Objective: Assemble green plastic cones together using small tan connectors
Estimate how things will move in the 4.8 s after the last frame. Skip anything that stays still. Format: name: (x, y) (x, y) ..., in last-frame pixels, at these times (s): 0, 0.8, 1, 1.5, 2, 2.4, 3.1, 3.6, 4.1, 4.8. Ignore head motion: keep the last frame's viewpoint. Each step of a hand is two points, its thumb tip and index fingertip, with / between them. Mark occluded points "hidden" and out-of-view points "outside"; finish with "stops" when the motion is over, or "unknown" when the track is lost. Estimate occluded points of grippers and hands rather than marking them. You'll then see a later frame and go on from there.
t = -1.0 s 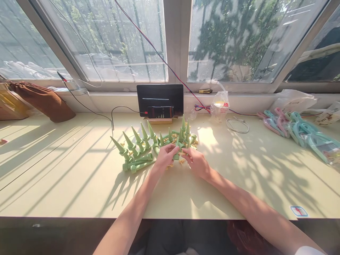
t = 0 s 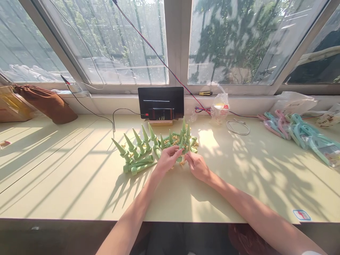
right hand: (186, 155)/(187, 163) (183, 158)/(181, 155) (183, 159)/(181, 156) (186, 156)/(187, 163) (187, 154)/(187, 163) (184, 157)/(181, 153) (186, 157)/(185, 162) (185, 156)/(184, 162) (184, 158)/(182, 156) (187, 155)/(191, 164)

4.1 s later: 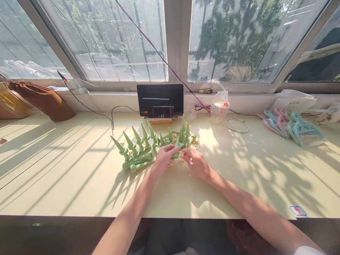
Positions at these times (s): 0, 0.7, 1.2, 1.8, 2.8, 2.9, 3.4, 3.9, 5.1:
right hand: (183, 156)/(181, 154) (186, 153)/(190, 162) (185, 152)/(187, 160) (184, 155)/(181, 155) (184, 153)/(187, 162) (183, 153)/(186, 162) (181, 156)/(181, 154) (185, 153)/(188, 161) (183, 156)/(181, 154)

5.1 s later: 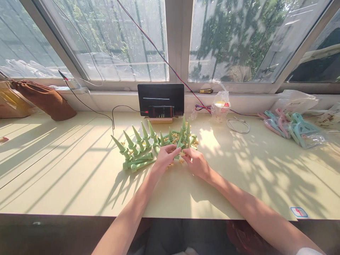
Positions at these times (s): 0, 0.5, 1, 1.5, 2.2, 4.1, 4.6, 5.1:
right hand: (184, 156)/(181, 154) (186, 155)/(183, 157) (185, 155)/(186, 161) (184, 153)/(183, 158) (184, 155)/(184, 158) (184, 153)/(188, 163) (183, 153)/(184, 158) (184, 155)/(186, 158)

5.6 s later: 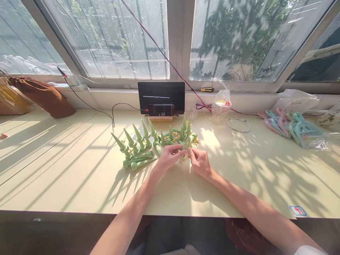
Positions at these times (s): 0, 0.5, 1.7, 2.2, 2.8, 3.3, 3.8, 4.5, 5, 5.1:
left hand: (188, 151)/(188, 149) (184, 146)/(183, 150) (185, 148)/(186, 152) (183, 145)/(182, 150) (187, 148)/(184, 154) (189, 150)/(190, 150) (184, 146)/(183, 149) stops
right hand: (188, 150)/(191, 159) (185, 152)/(183, 151) (185, 149)/(187, 160) (183, 154)/(183, 153) (186, 152)/(190, 160) (187, 149)/(193, 159) (184, 152)/(183, 152) (183, 153)/(189, 161) (183, 149)/(186, 159) (183, 151)/(185, 158)

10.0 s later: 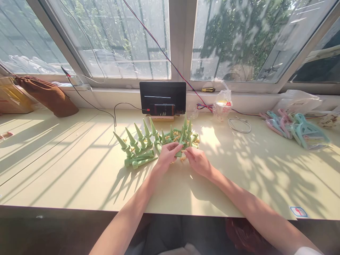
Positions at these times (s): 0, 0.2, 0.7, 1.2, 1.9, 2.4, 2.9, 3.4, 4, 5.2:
right hand: (185, 152)/(187, 158) (185, 153)/(190, 160) (184, 151)/(189, 157) (185, 152)/(187, 158) (187, 150)/(193, 162) (185, 149)/(193, 159) (187, 151)/(189, 159) (184, 150)/(188, 158) (184, 152)/(185, 156) (186, 148)/(190, 158)

